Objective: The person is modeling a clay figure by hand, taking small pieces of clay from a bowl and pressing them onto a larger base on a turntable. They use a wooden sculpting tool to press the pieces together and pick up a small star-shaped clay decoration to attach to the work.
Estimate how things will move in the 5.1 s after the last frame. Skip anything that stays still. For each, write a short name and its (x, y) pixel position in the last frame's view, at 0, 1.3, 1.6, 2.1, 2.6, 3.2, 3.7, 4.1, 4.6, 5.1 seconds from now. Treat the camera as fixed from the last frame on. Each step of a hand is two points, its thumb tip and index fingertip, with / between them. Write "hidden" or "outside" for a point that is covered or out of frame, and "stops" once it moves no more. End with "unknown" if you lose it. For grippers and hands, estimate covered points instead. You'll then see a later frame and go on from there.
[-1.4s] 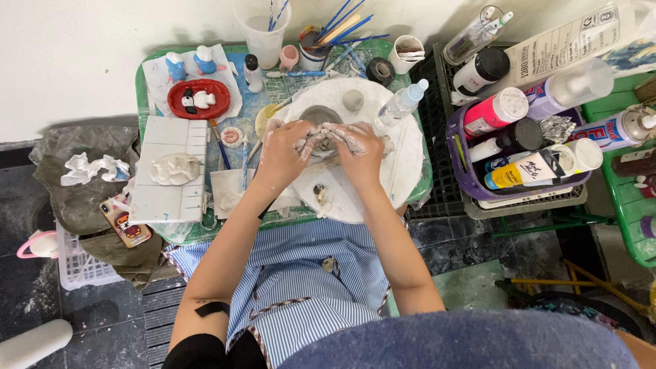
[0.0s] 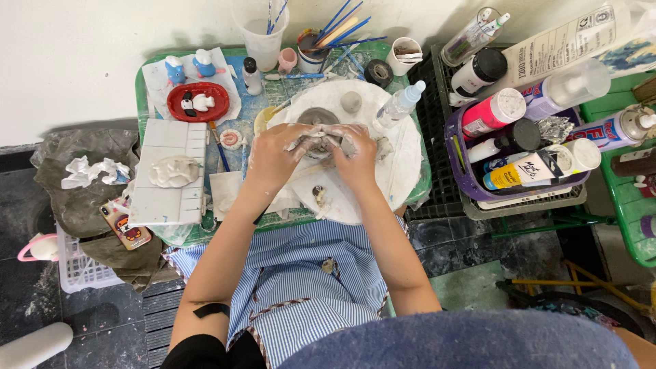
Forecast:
small pale clay piece: (320, 130) (318, 127) (321, 125) (324, 122) (317, 135) (307, 134) (319, 137) (328, 138) (318, 124) (318, 123)
left hand: (312, 145)/(313, 128) (310, 139)/(309, 123) (312, 139)/(313, 117) (311, 139)/(308, 124) (313, 146)/(310, 131) (308, 140)/(304, 124) (315, 139)/(322, 116) (316, 150)/(320, 132) (312, 142)/(311, 121) (312, 136)/(310, 123)
right hand: (332, 144)/(330, 129) (332, 136)/(333, 124) (330, 136)/(334, 122) (330, 135)/(335, 120) (326, 141)/(329, 128) (327, 147)/(329, 135) (335, 242)/(330, 234) (341, 142)/(338, 126) (329, 132)/(326, 120) (333, 133)/(329, 120)

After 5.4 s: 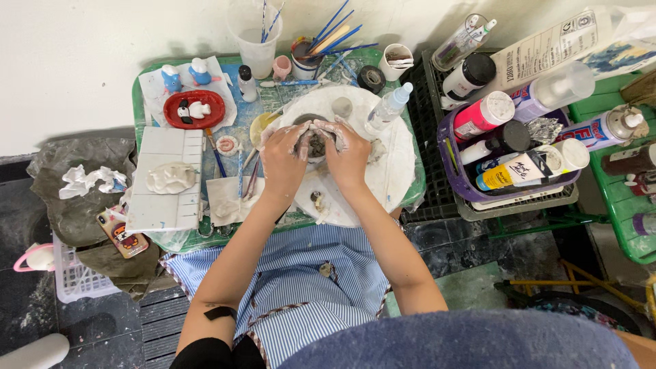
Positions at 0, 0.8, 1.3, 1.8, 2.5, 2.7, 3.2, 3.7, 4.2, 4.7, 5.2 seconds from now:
left hand: (307, 139)/(305, 125) (304, 147)/(303, 130) (303, 141)/(302, 131) (301, 142)/(305, 122) (303, 141)/(296, 133) (307, 141)/(301, 133) (301, 170)/(303, 158) (314, 213)/(317, 197) (310, 214)/(309, 202) (302, 220)/(301, 201) (322, 232)/(319, 212)
right hand: (327, 134)/(322, 122) (321, 140)/(318, 125) (324, 139)/(322, 128) (319, 141)/(317, 124) (325, 142)/(326, 130) (324, 141)/(321, 129) (349, 150)/(346, 138) (339, 210)/(339, 197) (360, 211)/(358, 199) (357, 238)/(357, 230) (329, 227)/(332, 216)

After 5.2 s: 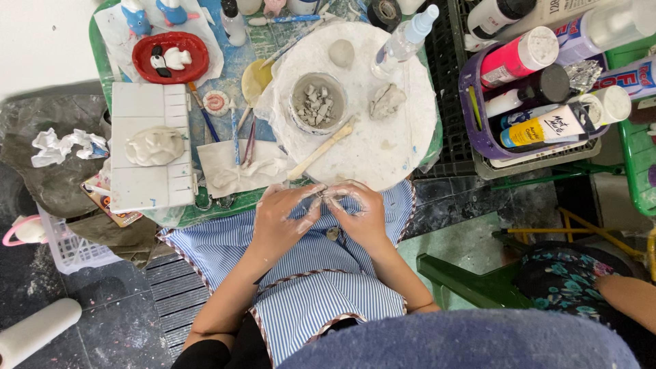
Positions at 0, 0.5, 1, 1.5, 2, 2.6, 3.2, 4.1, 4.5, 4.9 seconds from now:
clay scrap with dark spot: (321, 194) (318, 187) (315, 188) (323, 189) (320, 188) (319, 143) (319, 106) (320, 99) stops
left hand: (320, 209)/(317, 187) (314, 195)/(311, 176) (305, 191)/(308, 178) (314, 195)/(314, 186) (313, 193)/(306, 188) (313, 151)/(306, 142) (306, 119)/(304, 102) (310, 114)/(310, 97) (308, 113)/(307, 103) (307, 112)/(305, 85)
right hand: (328, 201)/(331, 189) (331, 196)/(333, 184) (346, 214)/(334, 207) (334, 194)/(333, 182) (325, 193)/(332, 185) (336, 148)/(335, 144) (331, 116)/(330, 99) (331, 110)/(330, 93) (334, 110)/(332, 98) (326, 113)/(328, 98)

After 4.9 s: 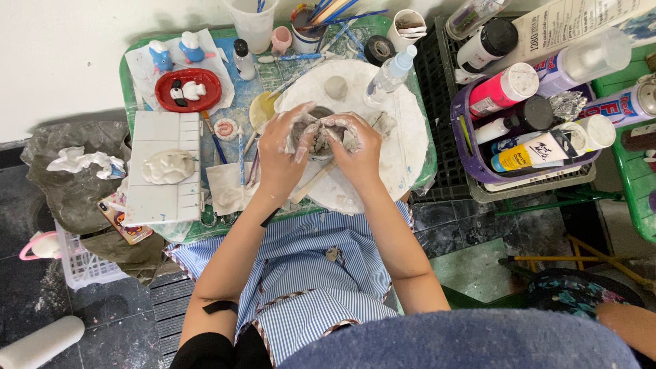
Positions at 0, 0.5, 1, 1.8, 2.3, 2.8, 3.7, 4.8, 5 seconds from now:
left hand: (310, 134)/(309, 109) (312, 139)/(306, 119) (317, 138)/(312, 123) (309, 135)/(310, 123) (308, 137)/(306, 114) (307, 142)/(305, 127) (311, 140)/(305, 122) (315, 149)/(305, 134) (326, 156)/(320, 120)
right hand: (328, 135)/(329, 122) (331, 133)/(327, 120) (330, 133)/(331, 123) (334, 230)/(321, 229) (336, 144)/(333, 127) (325, 144)/(320, 125) (337, 149)/(359, 93) (409, 140)/(390, 81) (400, 153)/(387, 83)

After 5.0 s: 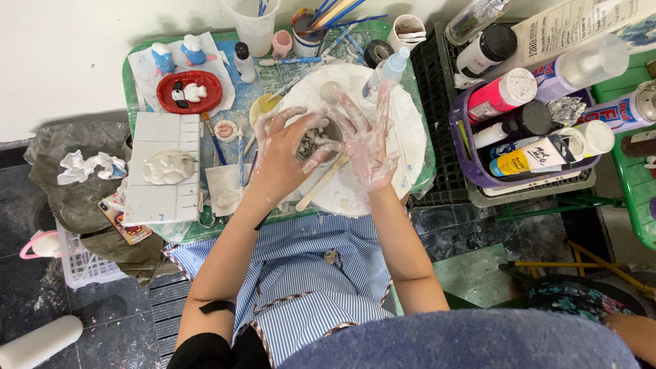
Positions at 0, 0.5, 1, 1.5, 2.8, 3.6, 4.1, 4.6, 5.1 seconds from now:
round white turntable: (348, 140) (348, 140) (348, 140) (348, 140) (342, 143) (327, 226) stops
small bowl of clay bits: (319, 141) (319, 141) (319, 141) (319, 141) (320, 156) stops
left hand: (328, 155)/(323, 120) (316, 152)/(310, 137) (323, 157)/(322, 123) (333, 157)/(324, 115) (313, 156)/(309, 140) (280, 161)/(276, 156) (312, 175)/(309, 157) (314, 134)/(312, 118) (327, 119)/(326, 115)
right hand: (401, 152)/(389, 84) (407, 141)/(370, 72) (408, 117)/(353, 69) (387, 133)/(331, 77) (337, 144)/(347, 141) (396, 156)/(392, 154) (393, 169)/(390, 163) (388, 86)/(392, 75) (351, 120)/(352, 112)

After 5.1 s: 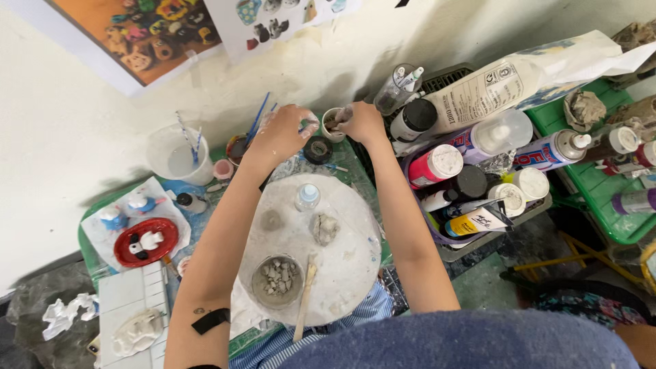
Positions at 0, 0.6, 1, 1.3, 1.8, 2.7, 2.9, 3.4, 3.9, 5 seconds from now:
brown clay disc with star: (337, 119) (329, 107) (321, 118) (319, 120) (318, 131) (310, 161) (313, 159) (311, 165) (311, 193) (305, 203)
left hand: (314, 129)/(313, 125) (307, 120)/(305, 113) (309, 131)/(304, 109) (311, 137)/(308, 104) (311, 151)/(308, 115) (300, 172)/(292, 159) (301, 167)/(296, 154) (300, 176)/(294, 155) (312, 208)/(300, 176) (301, 218)/(292, 195)
right hand: (339, 127)/(340, 119) (333, 102)/(334, 97) (334, 124)/(330, 112) (332, 134)/(335, 113) (331, 145)/(332, 119) (323, 168)/(320, 152) (327, 164)/(320, 148) (327, 173)/(323, 150) (330, 205)/(326, 179) (319, 218)/(321, 198)

